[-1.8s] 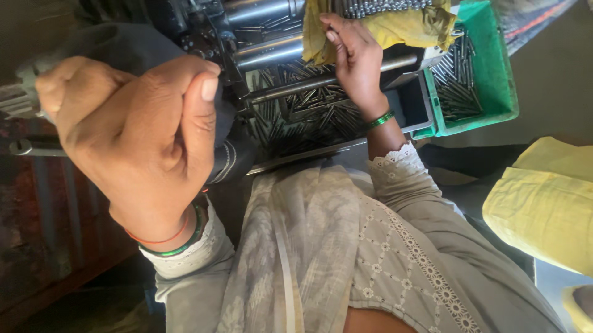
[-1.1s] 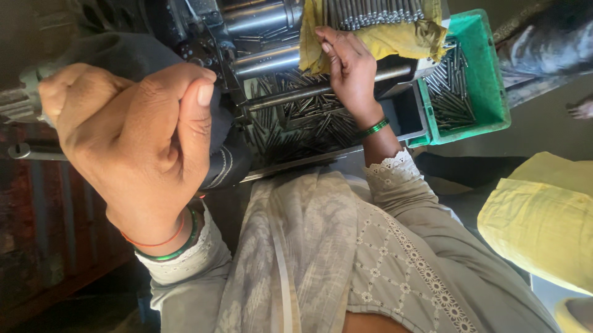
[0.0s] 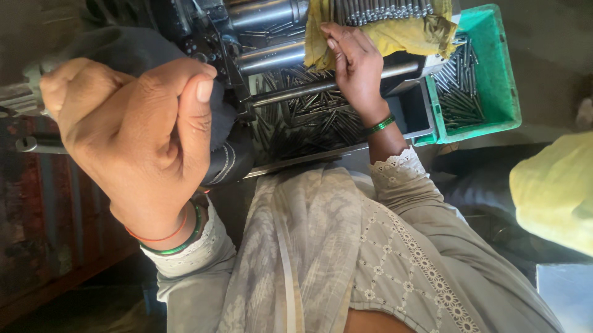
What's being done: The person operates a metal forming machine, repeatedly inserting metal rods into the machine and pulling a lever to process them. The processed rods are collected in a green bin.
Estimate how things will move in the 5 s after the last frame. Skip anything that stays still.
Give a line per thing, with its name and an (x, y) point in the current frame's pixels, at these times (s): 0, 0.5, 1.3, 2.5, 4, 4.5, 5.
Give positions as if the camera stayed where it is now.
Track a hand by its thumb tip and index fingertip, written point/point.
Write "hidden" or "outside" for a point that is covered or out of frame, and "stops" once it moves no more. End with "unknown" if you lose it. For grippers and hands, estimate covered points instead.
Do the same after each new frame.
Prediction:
machine lever covered in dark cloth: (130, 59) (124, 62) (111, 62) (182, 106) (196, 101) (122, 58) (118, 48)
small steel rod: hidden hidden hidden (450, 6) (395, 45) (194, 6) outside
left hand: (199, 96)/(202, 81) (205, 90)/(203, 81) (210, 92)/(207, 90) (178, 126)/(182, 120) (202, 106)/(197, 104) (224, 84)/(219, 82) (219, 75)/(213, 78)
right hand: (331, 40)/(325, 27) (331, 41)/(326, 27) (331, 41)/(325, 29) (352, 25)/(346, 3) (282, 76)/(279, 59) (229, 27)/(238, 28) (214, 12)/(230, 18)

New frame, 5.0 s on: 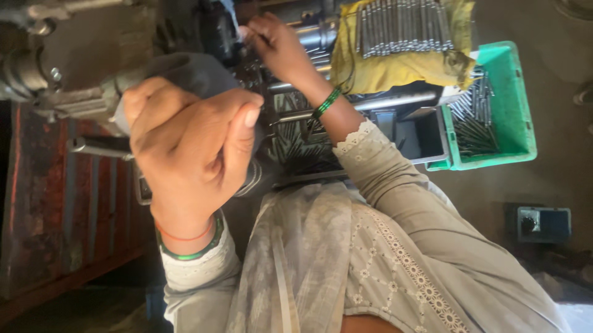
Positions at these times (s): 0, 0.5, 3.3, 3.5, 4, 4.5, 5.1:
machine lever covered in dark cloth: (181, 81) (165, 90) (228, 121) (228, 110) (240, 97) (225, 92) (226, 97)
small steel rod: (238, 35) (239, 47) (317, 34) (318, 37) (300, 40) (266, 52) (286, 40)
left hand: (256, 102)/(250, 104) (247, 105)/(240, 105) (230, 123)/(225, 113) (236, 120)/(230, 110) (279, 105)/(276, 102) (283, 99)/(278, 93) (266, 108)/(261, 98)
right hand: (242, 35)/(255, 39) (262, 38)/(273, 45) (260, 73)/(235, 45) (267, 74)/(242, 47) (276, 62)/(246, 40) (273, 61)/(247, 39) (266, 69)/(240, 46)

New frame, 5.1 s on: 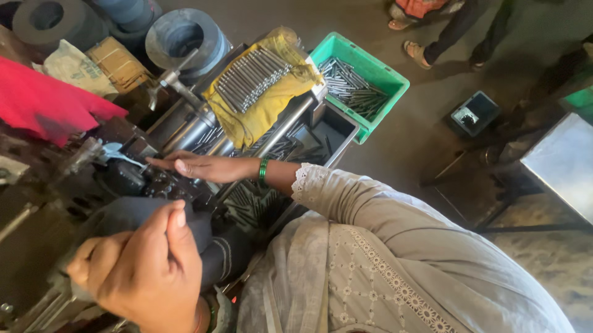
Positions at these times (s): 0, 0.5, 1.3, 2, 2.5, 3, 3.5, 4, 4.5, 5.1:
machine lever covered in dark cloth: (139, 227) (136, 238) (124, 243) (130, 239) (139, 235) (142, 233) (136, 238) (133, 236) (134, 232) (120, 240)
small steel rod: (145, 167) (147, 164) (144, 165) (149, 160) (151, 157) (155, 151) (152, 157) (151, 159) (155, 154) (146, 167)
left hand: (176, 213)/(171, 205) (163, 243)/(158, 235) (157, 239)/(155, 237) (157, 251)/(152, 241) (158, 249)/(153, 237) (162, 249)/(157, 237) (161, 249)/(153, 238) (163, 239)/(155, 235) (157, 244)/(152, 235) (155, 244)/(153, 233)
right hand: (179, 168)/(150, 163) (178, 170)/(149, 162) (178, 168)/(149, 161) (178, 169)/(150, 157) (179, 167)/(150, 155) (178, 163)/(149, 149) (178, 164)/(150, 152) (178, 165)/(149, 152) (179, 165)/(149, 150) (176, 164)/(151, 146)

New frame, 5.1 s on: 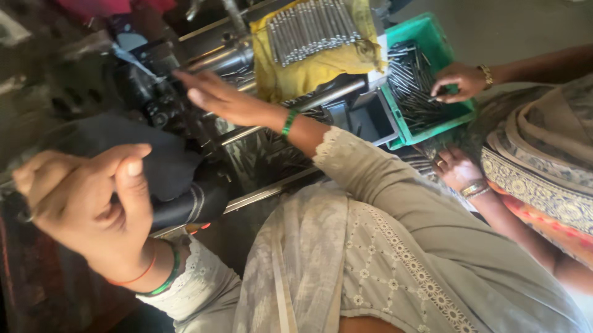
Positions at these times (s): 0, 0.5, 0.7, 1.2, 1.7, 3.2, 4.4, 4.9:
machine lever covered in dark cloth: (107, 151) (106, 155) (105, 156) (108, 150) (128, 153) hidden (76, 165) (54, 171)
small steel rod: hidden hidden hidden (273, 49) (249, 45) (248, 55) (254, 55) (191, 75)
right hand: (192, 95)/(175, 68) (289, 21)/(301, 8) (290, 21)/(301, 7) (271, 32)/(272, 13) (252, 51)/(247, 36) (250, 61)/(246, 50) (249, 61)/(244, 48) (196, 80)/(198, 72)

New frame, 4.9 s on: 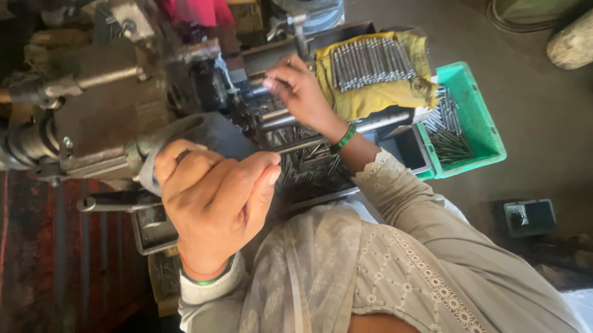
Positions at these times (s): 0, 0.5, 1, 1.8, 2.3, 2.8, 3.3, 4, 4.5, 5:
machine lever covered in dark cloth: (193, 145) (188, 145) (188, 146) (196, 145) (185, 151) (177, 145) stops
small steel rod: (261, 80) (233, 94) (236, 93) (251, 86) (228, 101) (211, 99) (205, 97) (204, 101) (205, 101) (209, 103)
left hand: (277, 160)/(269, 159) (265, 154)/(261, 136) (267, 157)/(259, 137) (272, 155)/(275, 139) (275, 165)/(277, 153) (272, 160)/(264, 156) stops
right hand: (265, 85)/(268, 78) (242, 83)/(254, 87) (245, 83)/(256, 90) (276, 71)/(267, 69) (261, 97)/(244, 83) (265, 106)/(242, 87) (266, 109)/(241, 90) (265, 107)/(242, 88) (265, 107)/(244, 89) (263, 112)/(242, 91)

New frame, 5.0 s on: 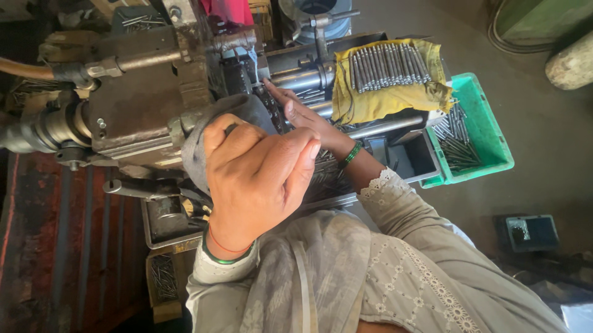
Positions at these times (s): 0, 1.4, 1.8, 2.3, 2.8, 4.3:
small steel rod: (258, 84) (261, 69) hidden hidden hidden hidden
small steel rod: hidden hidden hidden hidden (408, 60) (314, 70)
left hand: (313, 141)/(305, 138) (317, 150)/(312, 140) (316, 160)/(312, 147) (318, 162)/(314, 147) (320, 164)/(314, 146) (314, 165)/(311, 146)
right hand: (288, 104)/(265, 83) (321, 81)/(300, 77) (404, 44)/(409, 33) (407, 45)/(413, 41) (406, 46)/(408, 41) (312, 75)/(309, 71)

